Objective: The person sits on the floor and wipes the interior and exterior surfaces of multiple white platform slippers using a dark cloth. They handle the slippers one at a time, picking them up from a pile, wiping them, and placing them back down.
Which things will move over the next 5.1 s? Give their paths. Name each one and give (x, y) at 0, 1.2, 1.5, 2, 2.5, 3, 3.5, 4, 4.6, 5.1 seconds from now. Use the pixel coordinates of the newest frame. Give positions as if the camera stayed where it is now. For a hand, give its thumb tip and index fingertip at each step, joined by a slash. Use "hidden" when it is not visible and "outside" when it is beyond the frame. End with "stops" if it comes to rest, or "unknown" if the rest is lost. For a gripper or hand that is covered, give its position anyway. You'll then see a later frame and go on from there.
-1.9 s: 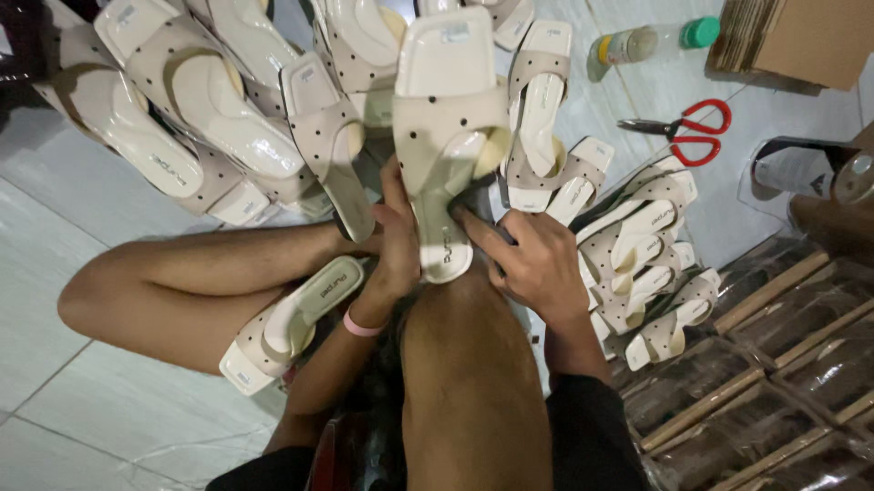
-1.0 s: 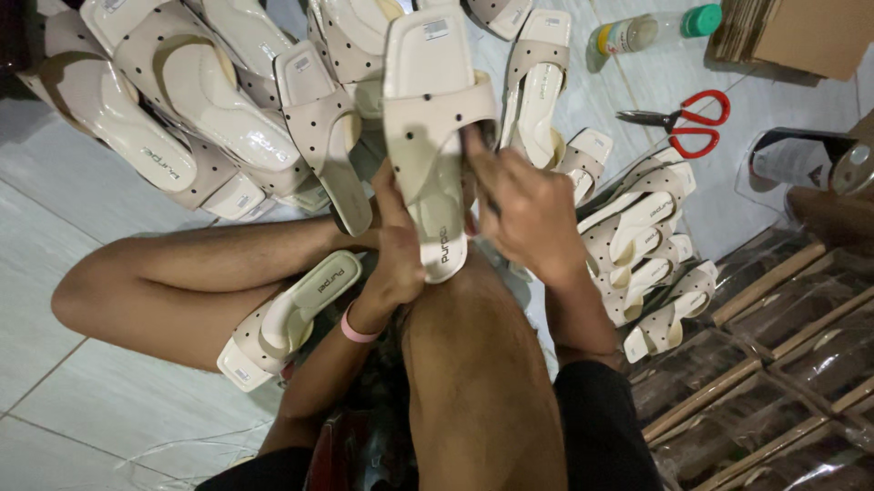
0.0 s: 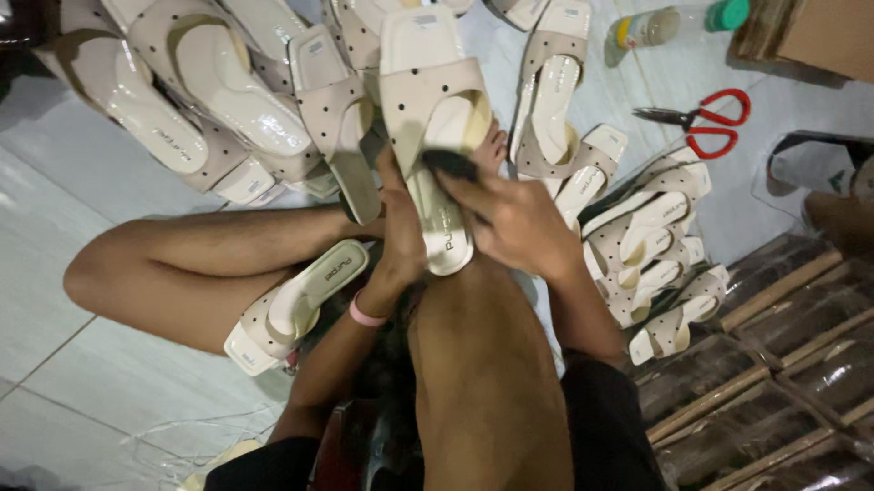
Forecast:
dark cloth: (451, 165) (508, 111) (565, 113) (480, 179) (456, 158) (458, 186) (443, 158) (449, 171) (455, 198) (466, 140)
white polka-dot slipper: (433, 136) (464, 75) stops
white polka-dot slipper: (294, 307) (362, 184) (389, 99) (408, 122) (426, 136) (426, 133) (421, 149) (423, 148) (430, 148) (432, 136)
left hand: (435, 181)/(408, 130) (410, 206)/(418, 158) (355, 163)/(305, 116) (357, 153)/(460, 112) (358, 156)/(449, 125) (364, 141)/(479, 124) (374, 157)/(418, 136) (379, 137)/(453, 127) (379, 119)/(464, 126) (372, 119)/(472, 144)
right hand: (483, 201)/(455, 164) (510, 134)/(504, 108) (553, 141)/(555, 113) (485, 225)/(467, 187) (464, 219)/(435, 168) (497, 233)/(441, 192) (458, 205)/(422, 167) (477, 220)/(428, 178) (497, 244)/(439, 212) (498, 207)/(444, 171)

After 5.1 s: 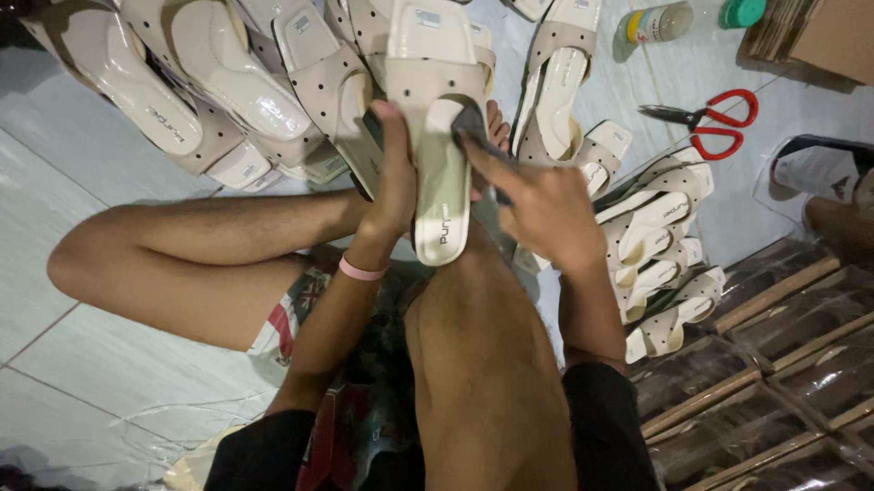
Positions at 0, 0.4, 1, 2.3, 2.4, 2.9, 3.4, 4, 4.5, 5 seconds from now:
dark cloth: (471, 130) (454, 171) (605, 192) (549, 213) (569, 182) (547, 219) (624, 279) (427, 157) (391, 139) (389, 193)
white polka-dot slipper: (474, 62) (474, 62) (474, 62) (557, 66) (560, 50) (525, 117) (628, 211) hidden hidden hidden
white polka-dot slipper: (437, 125) (449, 128) (524, 179) (549, 133) (555, 122) (535, 183) (564, 212) stops
left hand: (374, 108)/(477, 134) (395, 100)/(489, 117) (468, 135)/(433, 99) (513, 154)/(523, 108) (509, 151)/(521, 108) (478, 216)/(497, 158) (369, 167)/(369, 156) (333, 164)/(334, 95) (375, 141)/(395, 124) (374, 197)/(416, 155)
right hand: (503, 198)/(448, 162) (515, 214)/(460, 188) (587, 185)/(595, 160) (539, 196)/(544, 175) (537, 195)/(544, 172) (514, 231)/(537, 177) (505, 174)/(514, 157) (475, 165)/(415, 130) (450, 170)/(437, 147) (438, 186)/(406, 147)

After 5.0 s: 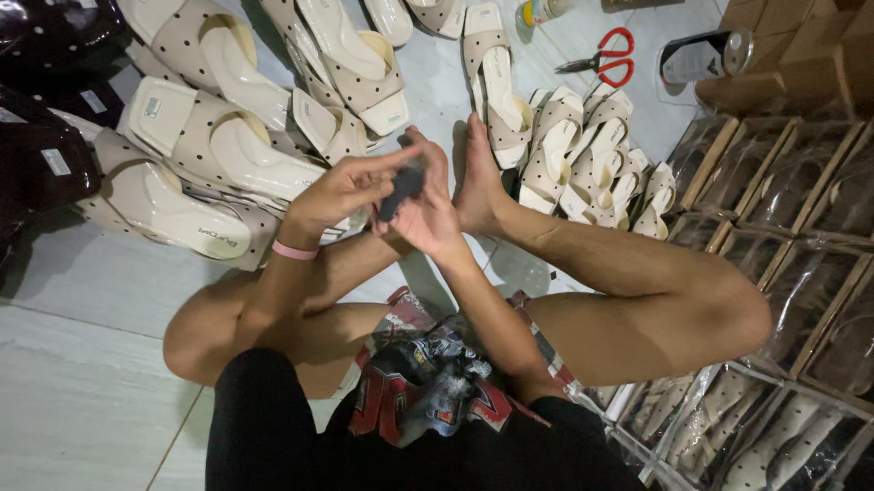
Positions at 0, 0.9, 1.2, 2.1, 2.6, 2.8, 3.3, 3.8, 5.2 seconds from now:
dark cloth: (402, 190) (399, 204) (410, 205) (405, 217) (397, 230) (403, 222) (416, 209) (415, 187) (650, 3)
left hand: (393, 189)/(416, 149) (390, 166)/(394, 159) (397, 209)/(409, 184) (398, 208)/(414, 204) (410, 209)/(418, 193) (407, 207)/(418, 196) (394, 182)/(399, 178) (402, 166)/(407, 138) (321, 140)/(247, 80)
right hand: (438, 174)/(401, 154) (414, 209)/(415, 188) (437, 209)/(413, 190) (429, 228)/(418, 207) (408, 246)/(406, 165) (404, 250)/(413, 152) (426, 230)/(432, 230) (421, 204)/(456, 119) (623, 33)/outside

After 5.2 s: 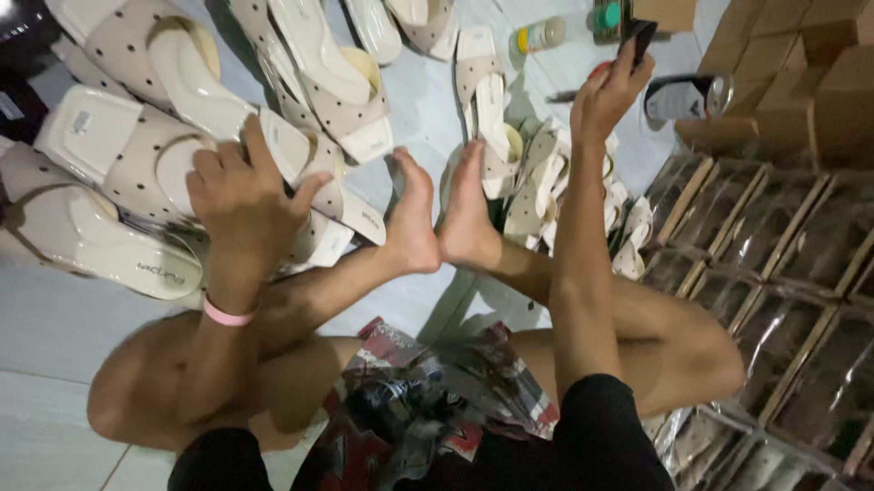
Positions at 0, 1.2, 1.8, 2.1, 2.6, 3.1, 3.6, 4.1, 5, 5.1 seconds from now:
dark cloth: (639, 41) (623, 114) (646, 65) (616, 42) (607, 20) (613, 56) (364, 204) (287, 171) (285, 184) (294, 134)
white polka-dot slipper: (164, 161) (214, 121) (206, 139) (249, 161) (296, 191) (275, 179) (229, 165) (241, 152) (259, 152) (254, 147)
clear bottle with green cap and yellow label: (567, 29) (602, 67) (561, 67) (522, 70) (511, 65) stops
left hand: (327, 174)/(251, 113) (217, 120)/(176, 92) (228, 132)/(179, 84) (279, 147)/(243, 91) (294, 152)/(310, 119) (267, 146)/(294, 116) (181, 138)/(241, 105) (203, 132)/(238, 101) (217, 135)/(255, 118) (213, 137)/(247, 114)
right hand: (612, 66)/(631, 36) (632, 68)/(656, 96) (609, 34)/(664, 66) (591, 24)/(638, 30) (604, 24)/(613, 12) (519, 110)/(522, 90) (373, 231)/(358, 218) (323, 207)/(287, 180) (308, 199)/(278, 166) (314, 189)/(285, 158)

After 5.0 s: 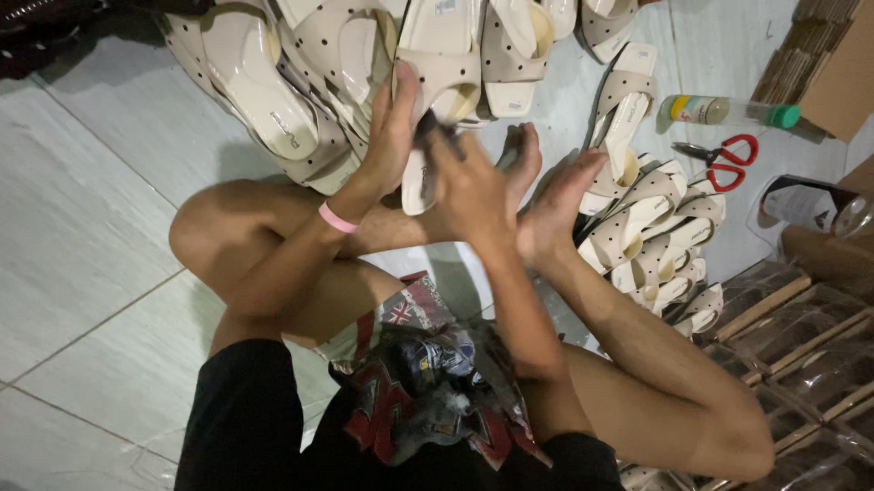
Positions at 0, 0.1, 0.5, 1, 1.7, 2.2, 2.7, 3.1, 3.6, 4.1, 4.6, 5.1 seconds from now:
dark cloth: (437, 132) (465, 91) (463, 170) (443, 113) (643, 220) (616, 184) (569, 182) (464, 163) (452, 97) (438, 117) (446, 111) (484, 81)
white polka-dot slipper: (436, 93) (435, 87) (427, 93) (428, 89) (447, 234) (430, 264) stops
white polka-dot slipper: (348, 55) (348, 55) (348, 55) (348, 55) (348, 55) (348, 55) (360, 46) (415, 86) (442, 94) (441, 95) (447, 87) (453, 87)
left hand: (402, 65)/(432, 64) (399, 65)/(428, 58) (379, 44)/(441, 58) (394, 49)/(436, 48) (494, 212)/(512, 164) (355, 48)/(281, 9) (318, 13)/outside (371, 53)/(435, 61) (411, 71)/(425, 43) (407, 67)/(427, 49) (418, 66)/(433, 60) (419, 78)/(434, 76)
right hand: (448, 154)/(440, 113) (455, 148)/(446, 109) (475, 195)/(462, 173) (450, 151)/(439, 112) (608, 234)/(613, 216) (597, 195)/(586, 198) (555, 194)/(547, 190) (458, 181)/(465, 179) (463, 144)/(458, 105) (460, 158)/(446, 122) (462, 143)/(454, 107) (467, 136)/(466, 98)

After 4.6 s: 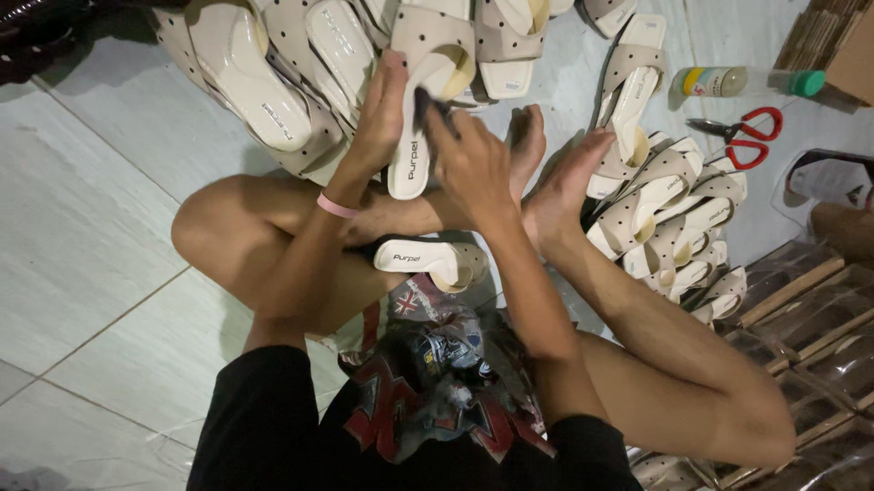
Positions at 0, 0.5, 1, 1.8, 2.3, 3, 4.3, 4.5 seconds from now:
dark cloth: (430, 109) (465, 76) (423, 139) (518, 149) (571, 208) (524, 194) (432, 180) (423, 163)
white polka-dot slipper: (426, 85) (434, 84) (427, 86) (440, 89) (544, 174) (548, 166) stops
white polka-dot slipper: (332, 44) (332, 44) (332, 44) (332, 44) (332, 44) (458, 212) (403, 98) (403, 95)
left hand: (397, 65)/(416, 57) (400, 77)/(417, 73) (394, 78)/(417, 72) (393, 79)/(445, 80) (435, 144)/(410, 95) (432, 256)/(459, 237) (347, 84)/(433, 73) (349, 88)/(437, 84)
right hand: (449, 140)/(438, 104) (452, 133)/(448, 94) (440, 158)/(427, 125) (493, 167)/(493, 159) (529, 204)/(555, 192) (495, 214)/(525, 179) (434, 206)/(427, 179) (427, 189)/(420, 162)

